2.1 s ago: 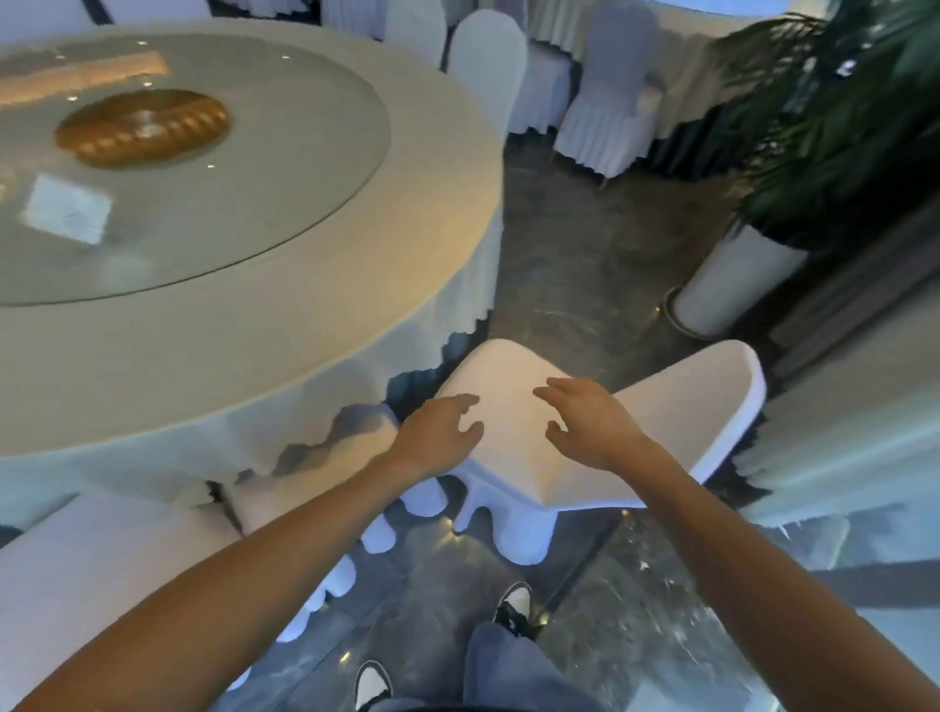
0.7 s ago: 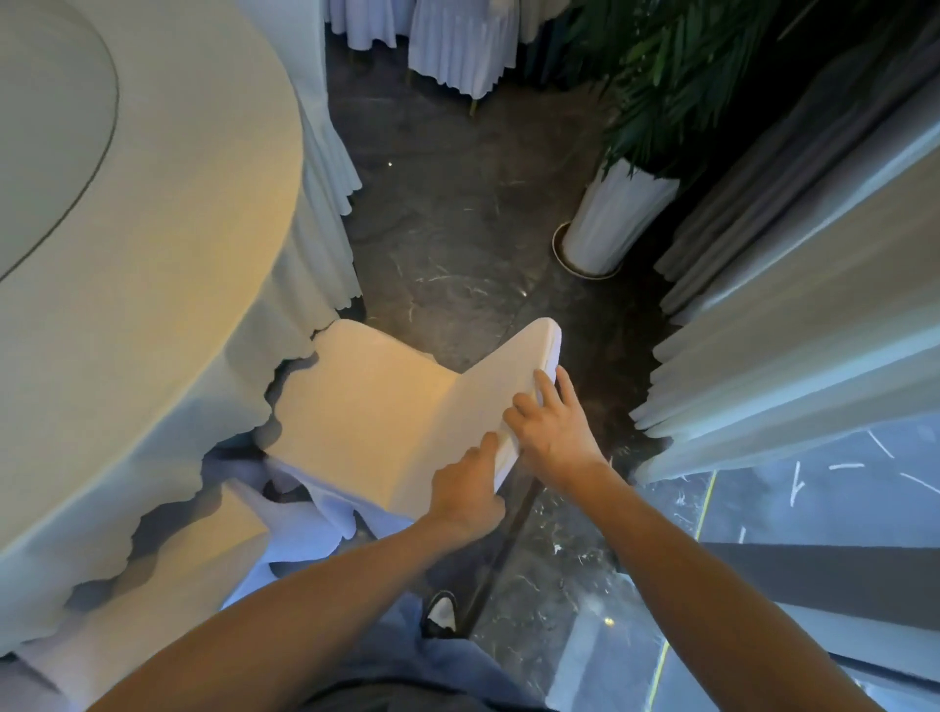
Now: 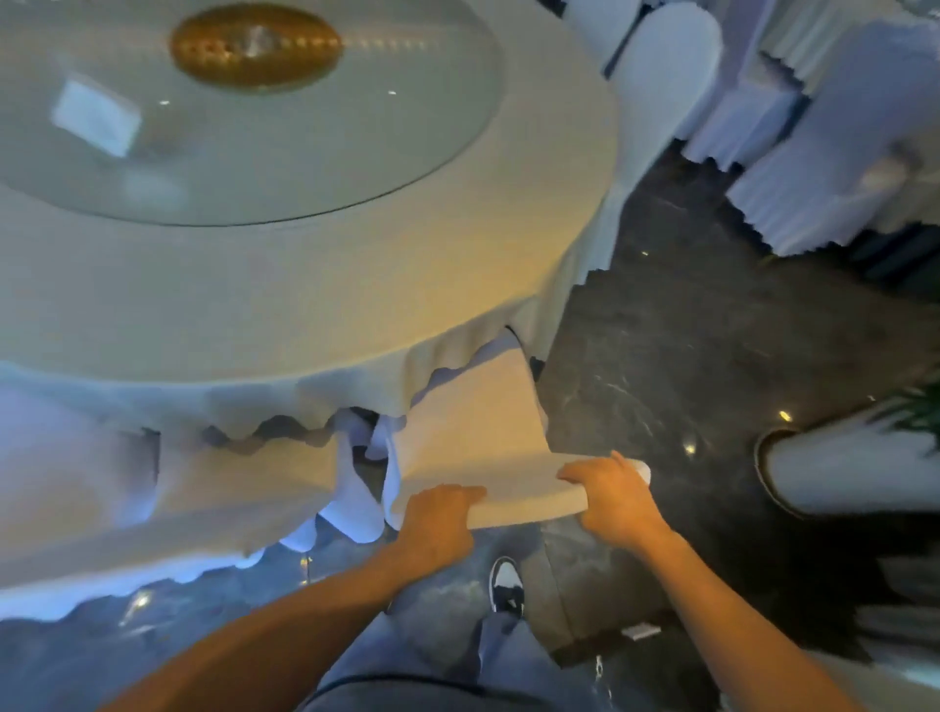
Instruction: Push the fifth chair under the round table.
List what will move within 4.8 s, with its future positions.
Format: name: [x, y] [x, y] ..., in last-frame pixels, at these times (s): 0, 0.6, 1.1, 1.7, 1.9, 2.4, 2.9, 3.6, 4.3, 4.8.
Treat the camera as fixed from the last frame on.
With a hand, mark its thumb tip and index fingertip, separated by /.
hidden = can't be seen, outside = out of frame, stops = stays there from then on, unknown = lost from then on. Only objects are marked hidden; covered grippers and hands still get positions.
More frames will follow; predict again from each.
white covered chair: [492, 455] [443, 463] [441, 452] [436, 444] [437, 443] [441, 446] [446, 448] [450, 437] [445, 441] [453, 444]
left hand: [464, 524]/[484, 480] [389, 514]/[418, 482] [397, 507]/[420, 475] [385, 480]/[410, 451] [388, 480]/[410, 452] [393, 479]/[411, 448] [396, 485]/[411, 452] [374, 502]/[377, 468] [197, 558]/[218, 531] [205, 543]/[220, 528]
right hand: [576, 509]/[560, 486] [506, 499]/[487, 485] [507, 494]/[489, 480] [496, 472]/[480, 459] [498, 472]/[482, 462] [499, 478]/[484, 464] [499, 479]/[482, 460] [475, 488]/[458, 457] [405, 493]/[406, 475] [422, 490]/[420, 477]

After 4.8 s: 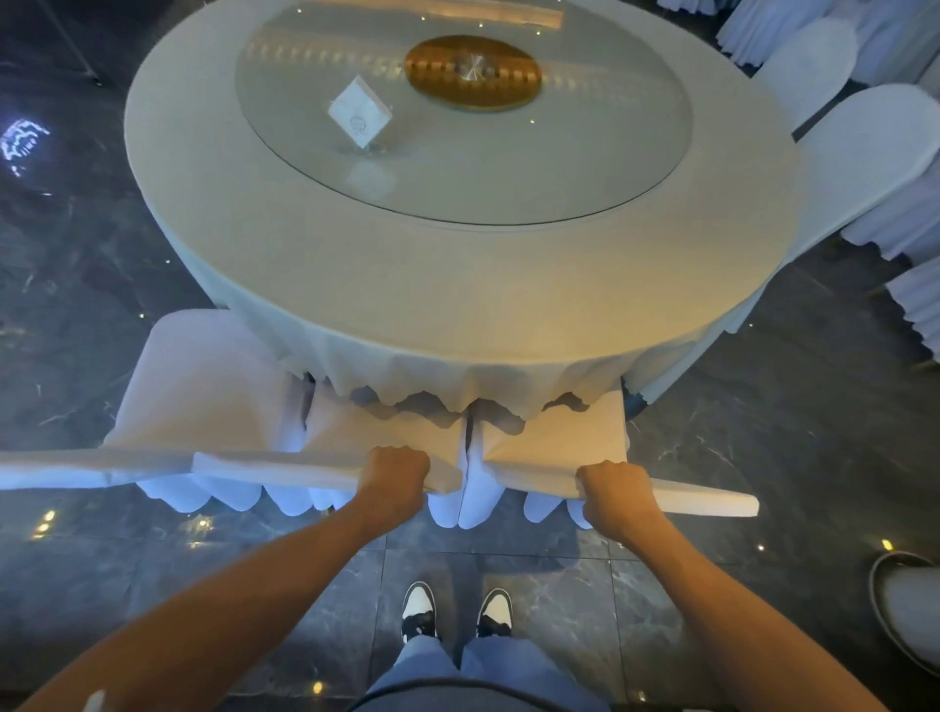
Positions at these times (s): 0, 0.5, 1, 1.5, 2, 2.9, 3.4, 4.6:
white covered chair: [566, 462] [563, 472] [561, 462] [562, 463] [585, 465] stops
left hand: [403, 480]/[410, 472] [413, 476]/[420, 467] [417, 475]/[425, 463] [415, 477]/[421, 468] [381, 489]/[395, 471] [38, 480]/[62, 460] [46, 462]/[64, 460] [6, 478]/[61, 450]
right hand: [593, 493]/[587, 481] [604, 507]/[599, 498] [597, 502]/[600, 497] [589, 500]/[593, 493] [449, 460]/[460, 439] [85, 489]/[97, 463] [120, 465]/[128, 458] [121, 473]/[134, 460]

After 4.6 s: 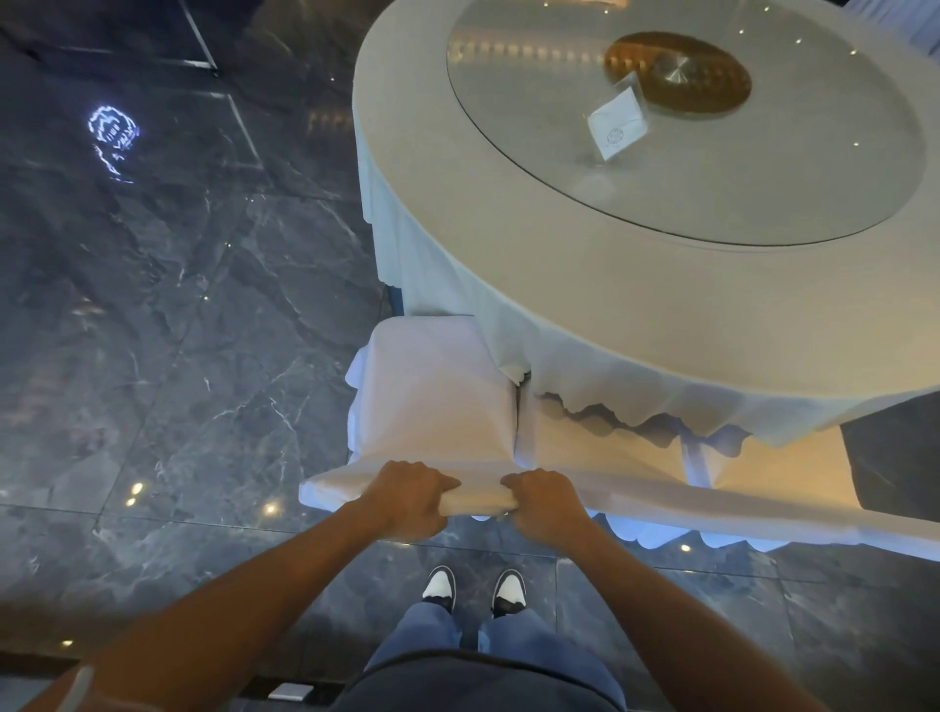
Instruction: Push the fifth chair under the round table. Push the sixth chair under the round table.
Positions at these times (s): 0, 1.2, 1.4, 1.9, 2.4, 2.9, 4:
white covered chair: [429, 437] [457, 430] stops
left hand: [442, 512]/[462, 483] [239, 160]/[247, 141] [251, 80]/[257, 62] outside outside outside outside
right hand: [516, 507]/[508, 491] [277, 175]/[304, 159] [284, 108]/[311, 93] outside outside outside outside

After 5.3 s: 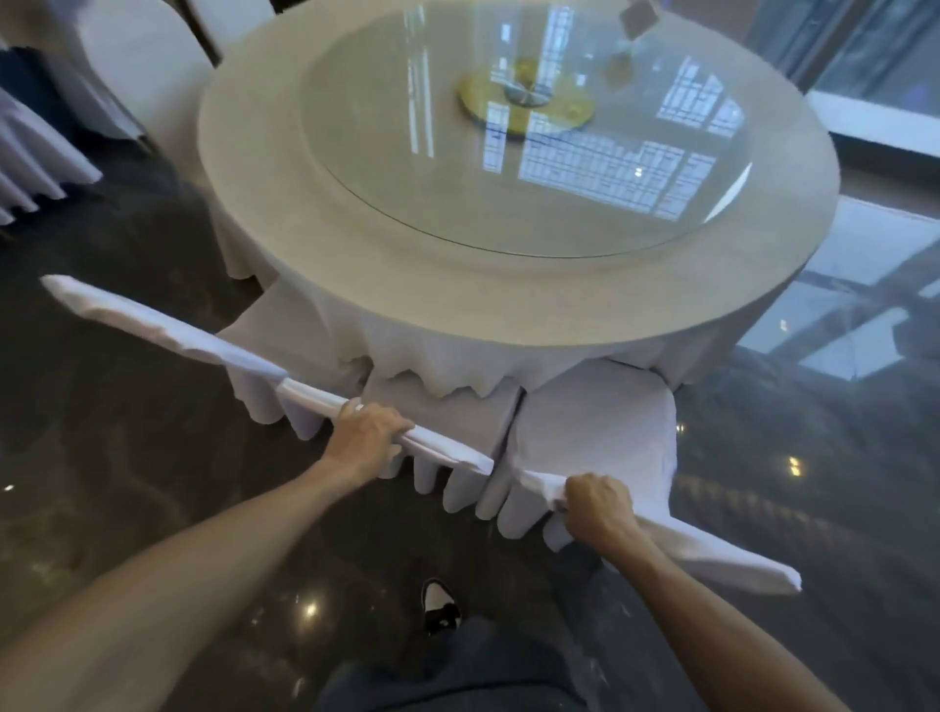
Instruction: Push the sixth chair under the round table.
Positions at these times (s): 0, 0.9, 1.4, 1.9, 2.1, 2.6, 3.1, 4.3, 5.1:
white covered chair: [426, 426] [377, 422] [372, 411] [365, 401] stops
white covered chair: [257, 352] [237, 341] [228, 332] [209, 322] [179, 310] [395, 408] stops
left hand: [399, 448]/[408, 429] [200, 373]/[223, 339] [155, 331]/[167, 332] [127, 320]/[137, 316] [60, 287]/[69, 288] [3, 166]/[32, 159] outside/[3, 9] outside outside
right hand: [573, 506]/[579, 497] [331, 430]/[338, 409] [316, 412]/[320, 401] [217, 337]/[228, 343] [138, 291]/[154, 300] [45, 204]/[88, 200] [20, 51]/[57, 47] outside [122, 2]/[137, 6]

